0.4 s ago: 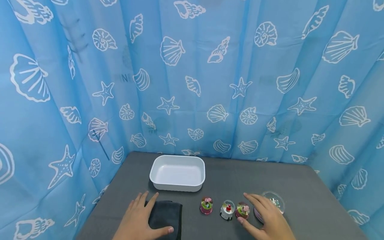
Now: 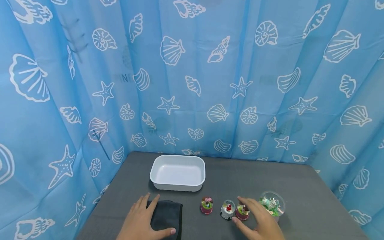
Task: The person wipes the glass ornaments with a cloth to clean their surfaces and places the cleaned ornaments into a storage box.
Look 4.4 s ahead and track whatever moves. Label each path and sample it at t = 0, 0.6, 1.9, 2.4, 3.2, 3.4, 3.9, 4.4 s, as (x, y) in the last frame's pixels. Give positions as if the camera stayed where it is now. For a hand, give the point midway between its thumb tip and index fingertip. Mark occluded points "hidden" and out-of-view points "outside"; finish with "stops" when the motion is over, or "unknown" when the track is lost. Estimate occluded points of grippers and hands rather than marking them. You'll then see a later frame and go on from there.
small snow globe with bright pink base: (206, 205) (206, 205) (206, 205) (206, 205) (206, 205) (206, 205) (205, 208) (201, 215)
left hand: (168, 211) (170, 214) (171, 217) (170, 220) (171, 217) (171, 217) (171, 215) (168, 217)
right hand: (237, 208) (228, 212) (214, 216) (214, 212) (210, 208) (209, 208) (206, 211) (203, 219)

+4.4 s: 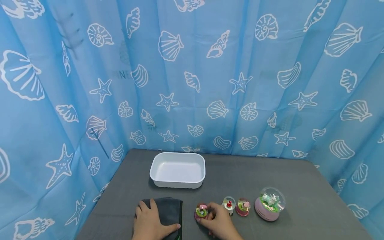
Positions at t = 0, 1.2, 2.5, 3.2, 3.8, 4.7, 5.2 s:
dark gray cleaning cloth: (162, 216) (163, 217) (165, 215) (176, 212) (180, 212) (187, 215) (186, 213)
left hand: (168, 214) (167, 215) (168, 214) (180, 210) (186, 208) (195, 210) (196, 209)
right hand: (203, 216) (206, 220) (206, 218) (206, 213) (204, 212) (203, 211) (206, 208)

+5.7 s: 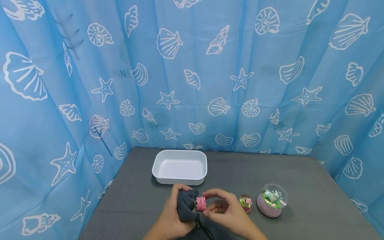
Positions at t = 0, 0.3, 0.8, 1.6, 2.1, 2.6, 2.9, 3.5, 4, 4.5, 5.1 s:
small snow globe with bright pink base: (199, 203) (198, 201) (202, 195) (211, 184) (210, 184) (206, 181) stops
dark gray cleaning cloth: (187, 207) (188, 207) (191, 202) (202, 191) (200, 190) (196, 185) stops
left hand: (195, 205) (194, 202) (197, 191) (210, 182) (210, 186) (206, 181) stops
right hand: (208, 203) (208, 201) (212, 196) (221, 182) (221, 182) (219, 180) (218, 182) (219, 182) (218, 177) stops

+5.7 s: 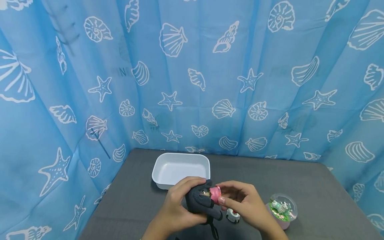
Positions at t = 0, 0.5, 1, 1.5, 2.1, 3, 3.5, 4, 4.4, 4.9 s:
small snow globe with bright pink base: (212, 195) (213, 196) (211, 193) (211, 194) (211, 195) (214, 191) (228, 188) (225, 190) (220, 192) (215, 193)
right hand: (223, 193) (222, 191) (222, 192) (222, 192) (221, 191) (223, 190) (228, 183) (226, 190) (223, 190) (222, 190)

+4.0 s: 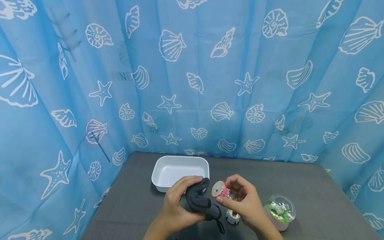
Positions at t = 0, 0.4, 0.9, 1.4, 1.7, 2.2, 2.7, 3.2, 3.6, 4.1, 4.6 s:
small snow globe with bright pink base: (223, 191) (219, 193) (214, 194) (214, 196) (214, 198) (214, 199) (213, 199) stops

